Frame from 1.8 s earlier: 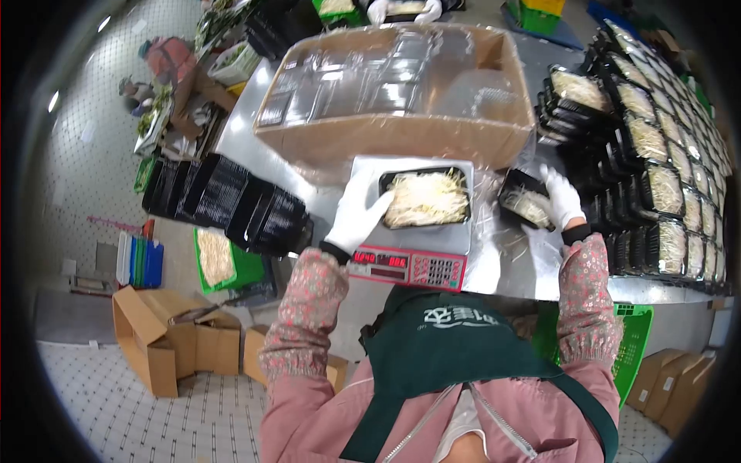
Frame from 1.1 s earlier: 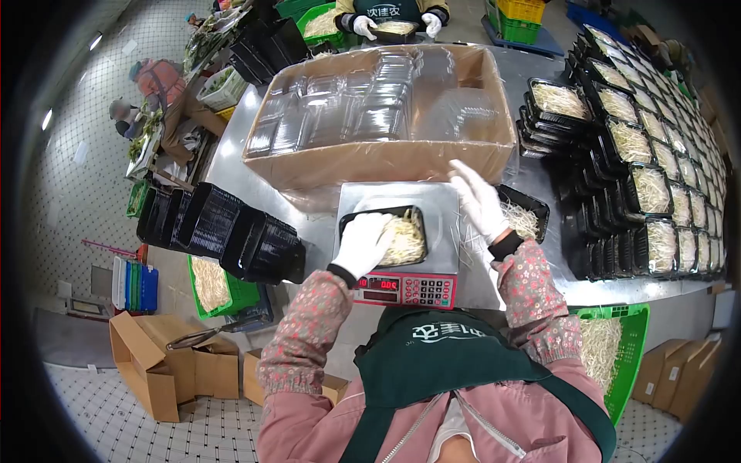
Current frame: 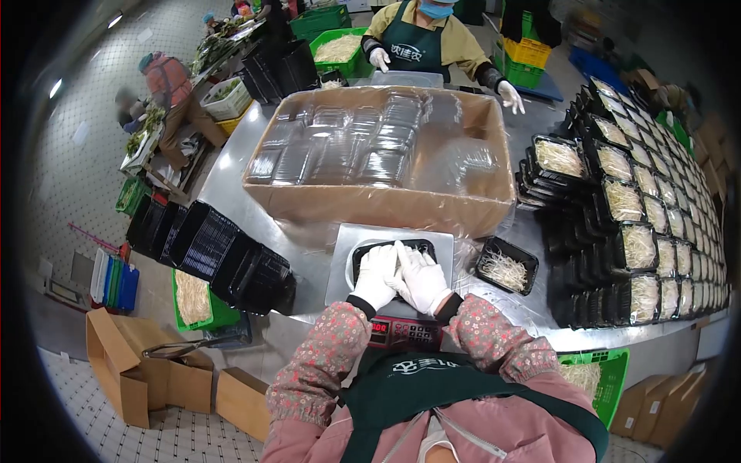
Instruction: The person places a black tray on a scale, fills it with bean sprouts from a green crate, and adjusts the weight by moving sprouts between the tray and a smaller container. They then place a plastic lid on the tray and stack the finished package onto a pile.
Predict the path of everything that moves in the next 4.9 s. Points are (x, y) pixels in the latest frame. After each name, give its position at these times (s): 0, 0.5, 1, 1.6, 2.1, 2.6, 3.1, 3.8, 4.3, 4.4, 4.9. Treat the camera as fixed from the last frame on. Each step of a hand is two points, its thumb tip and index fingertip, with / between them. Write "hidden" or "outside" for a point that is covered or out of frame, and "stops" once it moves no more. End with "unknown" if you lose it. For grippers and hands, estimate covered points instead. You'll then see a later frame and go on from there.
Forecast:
black tray of bean sprouts: (394, 263) (392, 270) (392, 274) (394, 270) (394, 269) (395, 270) (462, 259) (569, 143) (575, 141) (575, 141) (564, 146)
clear plastic lid: (468, 166) (455, 165) (446, 151) (394, 268) (393, 267) (395, 269) (463, 257) (570, 139) (575, 139) (575, 139) (564, 143)
left hand: (403, 270)/(398, 251) (389, 265)/(384, 248) (320, 281)/(317, 267) (357, 259)/(350, 253) (359, 256)/(357, 251) (362, 296)/(355, 293) (391, 279)/(387, 256) (360, 280)/(361, 270) (336, 271)/(334, 262) (342, 269)/(340, 258) (331, 286)/(329, 275)
right hand: (388, 279)/(403, 243) (435, 165)/(445, 150) (473, 140)/(474, 131) (426, 249)/(433, 237) (425, 241)/(429, 245) (431, 288)/(440, 282) (475, 240)/(487, 236) (587, 156)/(574, 162) (575, 184)/(578, 177) (584, 140)/(591, 124) (555, 147)/(564, 132)

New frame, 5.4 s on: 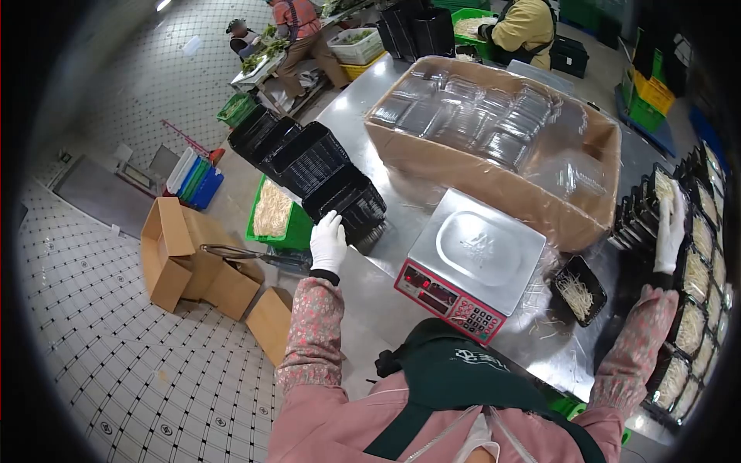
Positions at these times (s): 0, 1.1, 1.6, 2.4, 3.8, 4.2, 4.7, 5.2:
black plastic tray: (351, 208) (604, 298) (601, 335) (589, 367) stops
left hand: (342, 228)/(340, 218) (580, 307)/(588, 310) (581, 354)/(589, 358) (566, 451)/(588, 445) outside outside outside outside
right hand: (665, 199)/(674, 182) (490, 366)/(501, 353) (504, 442)/(513, 435) outside outside outside outside outside

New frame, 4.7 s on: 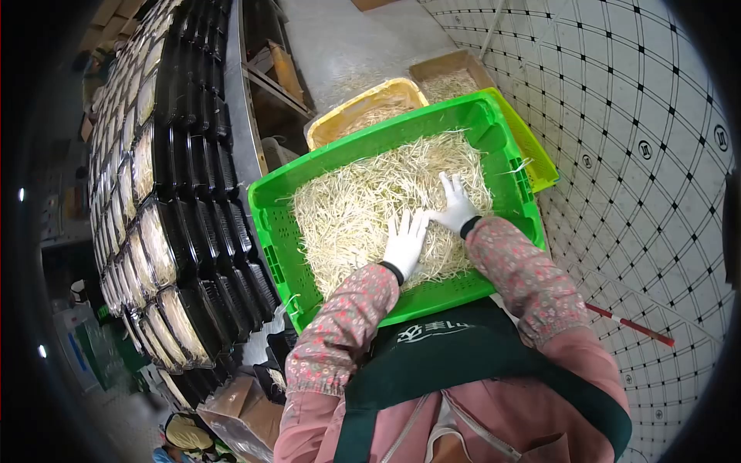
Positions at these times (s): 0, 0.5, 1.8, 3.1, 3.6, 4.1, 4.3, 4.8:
left hand: (420, 260)/(423, 215) (390, 257)/(391, 228) (344, 258)/(345, 251) (313, 275)/(292, 260) (358, 290)/(341, 265) (360, 298)/(330, 246) (361, 292)/(337, 243) (354, 285)/(325, 239)
right hand: (429, 214)/(442, 179) (436, 220)/(430, 190) (371, 243)/(367, 214) (329, 192)/(332, 174) (363, 282)/(353, 248) (394, 283)/(354, 236) (391, 278)/(354, 243) (388, 262)/(347, 230)

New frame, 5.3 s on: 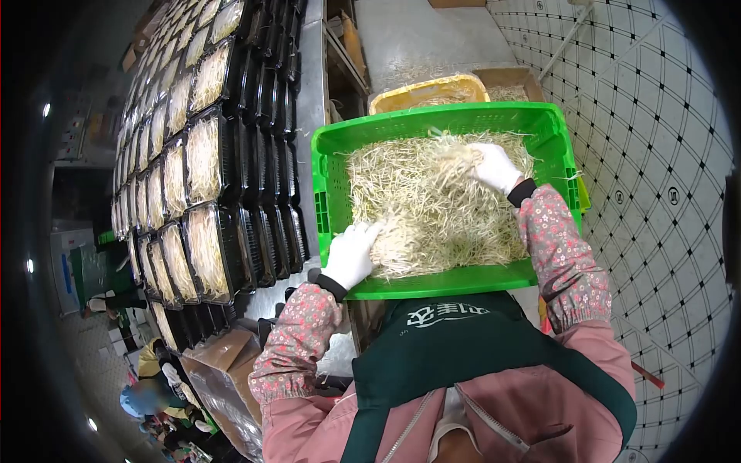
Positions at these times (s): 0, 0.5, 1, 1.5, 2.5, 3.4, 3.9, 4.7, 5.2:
black plastic tray: (302, 306) (302, 306) (302, 306) (299, 317) (315, 341) (304, 434) (299, 439) (299, 434) (299, 444)
handful of bean sprouts: hidden hidden (410, 234) (403, 199) (393, 228) (303, 442) (299, 440) (297, 435) (298, 445)
pinch of bean sprouts: hidden hidden hidden hidden hidden hidden hidden (285, 415) (254, 403)
left hand: (372, 255)/(383, 223) (397, 251)/(364, 220) (389, 240)/(391, 234) (288, 319)/(284, 304) (298, 372)/(291, 375) (304, 446)/(290, 452) (304, 448)/(289, 452) (305, 433)/(288, 437) outside
right hand: (462, 168)/(460, 155) (432, 186)/(436, 144) (409, 264)/(395, 203) (415, 217)/(410, 161) (421, 253)/(394, 191) (316, 438)/(295, 441) (293, 435)/(265, 435) (293, 418)/(290, 414) (248, 401)/(249, 397)

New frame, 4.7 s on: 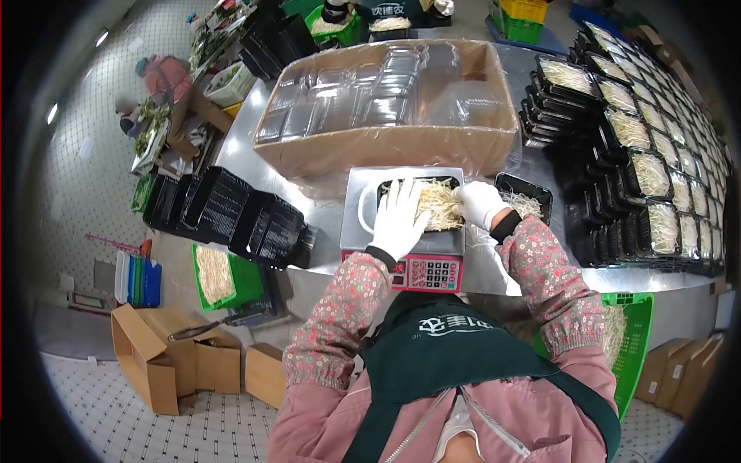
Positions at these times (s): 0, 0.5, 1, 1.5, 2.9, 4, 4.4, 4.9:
pinch of bean sprouts: (460, 197) (512, 174) (472, 159) hidden hidden hidden hidden hidden
left hand: (425, 216)/(416, 184) (364, 203)/(348, 178) (330, 221)/(326, 204) (354, 233)/(334, 207) (413, 199)/(404, 178) (382, 186)/(383, 177) (396, 210)/(391, 183) (356, 204)/(357, 186)
right hand: (456, 208)/(459, 203) (527, 174)/(525, 175) (487, 163)/(484, 157) (460, 208)/(455, 168) (488, 176)/(486, 172) (508, 188)/(511, 183) (494, 204)/(493, 195) (432, 257)/(437, 253)

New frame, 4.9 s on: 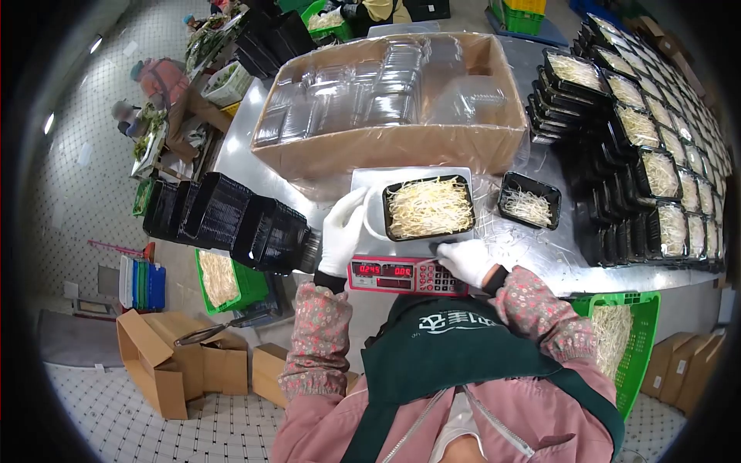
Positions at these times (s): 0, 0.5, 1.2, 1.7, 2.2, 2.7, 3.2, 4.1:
handful of bean sprouts: (428, 207) (437, 206) (446, 207) (437, 212) (429, 214) stops
clear plastic lid: (469, 102) (469, 102) (469, 102) (448, 103) (462, 89) (431, 202) (399, 186) (370, 187)
left hand: (361, 211)/(361, 191) (433, 210)/(429, 186) (443, 213)/(438, 191) (417, 223)/(413, 199) (332, 210)/(323, 193) (394, 209)/(394, 196) (330, 185)/(341, 185) (320, 187)/(332, 180)
right hand: (440, 262)/(445, 257) (441, 203)/(445, 172) (439, 242)/(441, 237) (455, 110)/(460, 102) (492, 76)/(492, 67) (479, 195)/(476, 169) (442, 163)/(444, 158) (505, 197)/(507, 184)

